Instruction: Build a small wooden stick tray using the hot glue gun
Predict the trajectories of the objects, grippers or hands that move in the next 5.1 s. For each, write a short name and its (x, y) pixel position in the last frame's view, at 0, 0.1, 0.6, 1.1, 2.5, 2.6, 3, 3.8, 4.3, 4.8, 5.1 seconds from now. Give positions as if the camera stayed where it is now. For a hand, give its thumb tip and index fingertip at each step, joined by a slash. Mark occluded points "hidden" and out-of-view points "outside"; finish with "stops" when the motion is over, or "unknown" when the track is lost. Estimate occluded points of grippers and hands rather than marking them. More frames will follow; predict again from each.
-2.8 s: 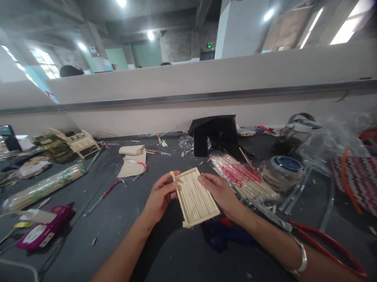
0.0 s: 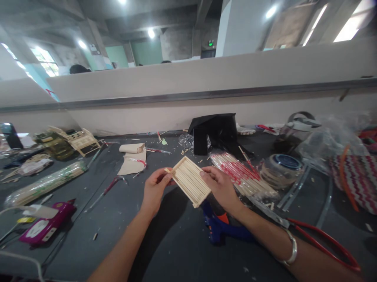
small wooden stick tray: (191, 181) (192, 181) (188, 183) (189, 181) (167, 173) (168, 174) (168, 176) (167, 176) (176, 177) (178, 178) (181, 178)
left hand: (172, 174)/(172, 171) (172, 174)/(172, 171) (171, 175)/(170, 167) (170, 176)/(170, 164) (158, 170)/(164, 162) (159, 171)/(165, 163) (162, 171)/(167, 165) (160, 170)/(164, 163) (156, 173)/(168, 170) (180, 186)/(175, 178) (176, 184)/(176, 182)
right hand: (201, 172)/(199, 173) (201, 172)/(199, 173) (198, 176)/(196, 177) (200, 174)/(198, 176) (173, 183)/(169, 176) (173, 184)/(169, 177) (172, 183)/(170, 179) (178, 178)/(177, 172) (188, 192)/(182, 177) (199, 178)/(190, 173) (221, 233)/(214, 201)

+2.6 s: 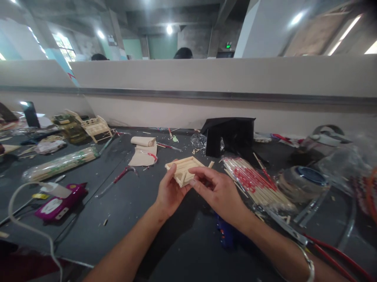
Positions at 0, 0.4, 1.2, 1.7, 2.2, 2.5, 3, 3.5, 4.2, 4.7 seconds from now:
small wooden stick tray: (186, 170) (186, 172) (185, 172) (194, 174) (197, 175) (200, 176) (197, 172) stops
blue hot glue gun: (226, 232) (226, 232) (226, 232) (226, 232) (226, 232) (226, 232) (276, 205) (270, 196) (264, 194) (262, 194)
left hand: (176, 165)/(182, 159) (180, 166)/(184, 160) (178, 165)/(181, 158) (176, 167)/(184, 166) (199, 183)/(195, 175) (195, 182)/(195, 179) (191, 178)/(191, 176) (187, 177)/(191, 175) stops
right hand: (193, 180)/(188, 173) (192, 179)/(189, 175) (199, 176)/(197, 169) (205, 192)/(201, 175) (220, 179)/(211, 172) (235, 238)/(229, 204) (276, 212)/(257, 210) (274, 220)/(259, 209) (272, 211)/(251, 206) (268, 212)/(249, 204)

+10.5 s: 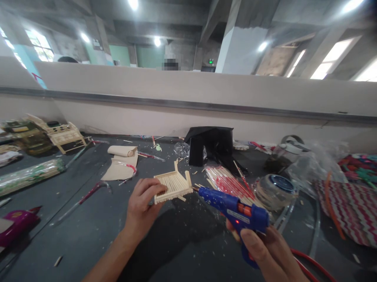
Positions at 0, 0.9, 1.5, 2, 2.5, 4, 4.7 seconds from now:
right hand: (242, 234)/(231, 218) (240, 237)/(230, 219) (241, 235)/(231, 223) (242, 234)/(230, 222) (232, 227)/(224, 223) (225, 221)/(220, 222) (228, 221)/(222, 212)

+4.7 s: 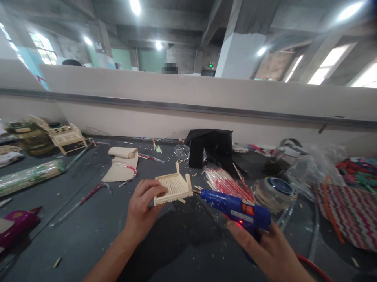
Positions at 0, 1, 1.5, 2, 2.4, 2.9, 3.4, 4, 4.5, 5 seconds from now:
small wooden stick tray: (174, 188) (176, 192) (177, 194) (178, 194) (178, 195) stops
left hand: (163, 195)/(166, 192) (168, 200)/(170, 196) (169, 201)/(170, 197) (170, 201)/(171, 197) stops
right hand: (228, 222)/(221, 214) (239, 220)/(241, 246) (239, 221)/(243, 245) (239, 222)/(247, 248) (239, 221)/(249, 252) (239, 225)/(250, 253) stops

